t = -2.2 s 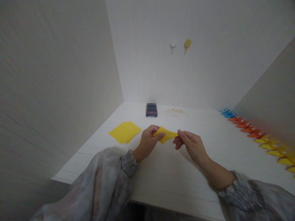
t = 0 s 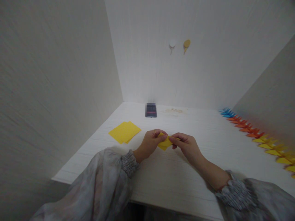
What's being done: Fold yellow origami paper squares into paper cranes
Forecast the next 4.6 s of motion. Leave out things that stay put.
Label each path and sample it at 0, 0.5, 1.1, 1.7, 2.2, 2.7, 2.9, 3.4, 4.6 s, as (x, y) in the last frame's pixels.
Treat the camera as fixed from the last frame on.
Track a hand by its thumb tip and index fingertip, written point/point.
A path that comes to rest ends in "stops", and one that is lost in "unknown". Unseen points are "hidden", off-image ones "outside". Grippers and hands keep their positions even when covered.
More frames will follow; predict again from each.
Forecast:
partly folded yellow origami paper: (165, 142) (166, 143) (164, 140) (167, 138) (169, 138) (166, 141) (167, 142) (167, 148) (165, 139)
left hand: (168, 136)/(168, 136) (170, 141)/(167, 137) (168, 138)/(164, 134) (168, 136)/(164, 134) (168, 137)/(165, 134) (170, 141)/(165, 133) (170, 143)/(165, 134) (171, 146)/(164, 137) (169, 139)/(166, 135)
right hand: (170, 138)/(169, 141) (171, 137)/(170, 142) (182, 128)/(185, 135) (170, 137)/(171, 136) (172, 138)/(172, 134) (171, 140)/(171, 134) (171, 141)/(171, 134) (168, 141)/(171, 142) (164, 141)/(166, 147)

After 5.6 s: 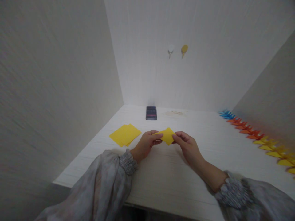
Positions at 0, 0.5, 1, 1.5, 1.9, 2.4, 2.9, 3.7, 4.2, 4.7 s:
partly folded yellow origami paper: (167, 136) (170, 139) (166, 149) (165, 149) (165, 147) stops
left hand: (164, 135)/(163, 135) (165, 140)/(165, 140) (158, 146)/(163, 151) (159, 151)/(165, 153) (161, 154)/(162, 156) (162, 154)/(162, 157) (162, 149)/(166, 149) (162, 152)/(161, 154) (163, 154)/(167, 153) (163, 154)/(163, 153)
right hand: (174, 136)/(172, 137) (176, 140)/(172, 140) (174, 150)/(168, 152) (169, 155)/(166, 153) (168, 149)/(166, 152) (167, 147)/(167, 150) (166, 147)/(167, 149) (170, 148)/(169, 149) stops

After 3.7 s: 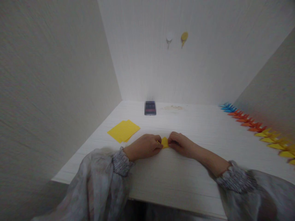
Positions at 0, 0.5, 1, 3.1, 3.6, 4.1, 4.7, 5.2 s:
left hand: (162, 148)/(161, 150) (164, 151)/(167, 149) (163, 150)/(163, 150) (164, 152)/(166, 151) (164, 152)/(166, 151) (165, 152)/(166, 151) (163, 152)/(167, 150) (164, 150)/(168, 149)
right hand: (170, 144)/(169, 146) (170, 142)/(170, 145) (170, 143)/(171, 144) (174, 145)/(170, 145) (177, 146)/(173, 147) (177, 145)/(170, 143) (177, 148)/(170, 149) (178, 148)/(171, 148)

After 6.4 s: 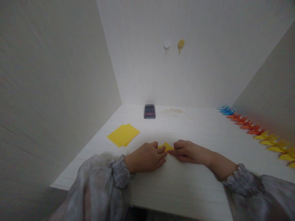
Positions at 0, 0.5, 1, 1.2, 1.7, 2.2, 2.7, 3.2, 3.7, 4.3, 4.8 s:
partly folded yellow origami paper: (166, 147) (167, 147) (167, 148) (168, 149) (170, 152) (164, 154) (164, 157) (164, 156) (165, 155) (164, 155) (163, 157)
left hand: (166, 161)/(168, 154) (167, 162)/(167, 154) (165, 161)/(167, 155) (165, 160)/(166, 156) (164, 158)/(166, 157) (164, 152)/(167, 151) (166, 155)/(171, 157) (162, 160)/(172, 156) (166, 158)/(170, 158) (165, 162)/(171, 152) (166, 156)/(168, 155)
right hand: (177, 158)/(169, 156) (176, 160)/(174, 161) (178, 156)/(180, 161) (178, 154)/(186, 161) (177, 150)/(171, 146) (173, 161)/(164, 157) (171, 165)/(164, 158) (170, 156)/(165, 158) (168, 151)/(167, 155) (166, 152)/(165, 153) (165, 151)/(163, 153)

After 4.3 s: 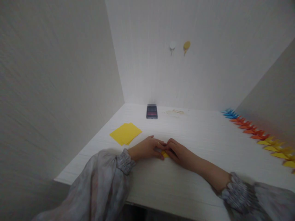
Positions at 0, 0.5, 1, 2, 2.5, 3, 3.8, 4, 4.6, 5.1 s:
left hand: (166, 161)/(172, 152) (167, 155)/(169, 154) (167, 157)/(169, 155) (167, 156)/(168, 157) (167, 158)/(167, 155) (163, 162)/(172, 155) (164, 162)/(172, 154) (163, 162)/(172, 155) (164, 161)/(172, 152) (165, 148)/(167, 142)
right hand: (167, 151)/(166, 152) (166, 151)/(164, 152) (166, 151)/(165, 152) (165, 150)/(164, 151) (165, 149)/(163, 149) (168, 150)/(166, 151) (164, 154)/(167, 149) (168, 154)/(168, 149) (174, 153)/(171, 149) (170, 156)/(172, 155)

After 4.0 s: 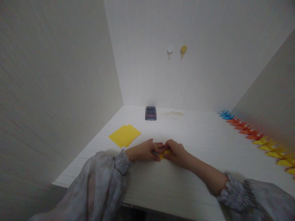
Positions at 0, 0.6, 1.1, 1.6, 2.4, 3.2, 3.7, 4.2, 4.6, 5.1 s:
partly folded yellow origami paper: (164, 155) (165, 154) (164, 153) (163, 153) (165, 151) (164, 152) (165, 149) (167, 147) (165, 148) (165, 150)
left hand: (161, 163)/(169, 156) (162, 162)/(169, 153) (163, 149)/(165, 143) (165, 149)/(160, 142) (163, 152)/(168, 146) (163, 154)/(167, 142) (166, 150)/(162, 141) (165, 151)/(167, 141) (167, 150)/(162, 138) (164, 150)/(162, 147)
right hand: (166, 155)/(166, 150) (172, 154)/(168, 150) (168, 157)/(169, 156) (169, 154)/(164, 156) (173, 160)/(169, 155) (170, 160)/(167, 161) (170, 149)/(168, 146) (169, 147)/(171, 144) (167, 148)/(167, 145) (166, 148)/(168, 149)

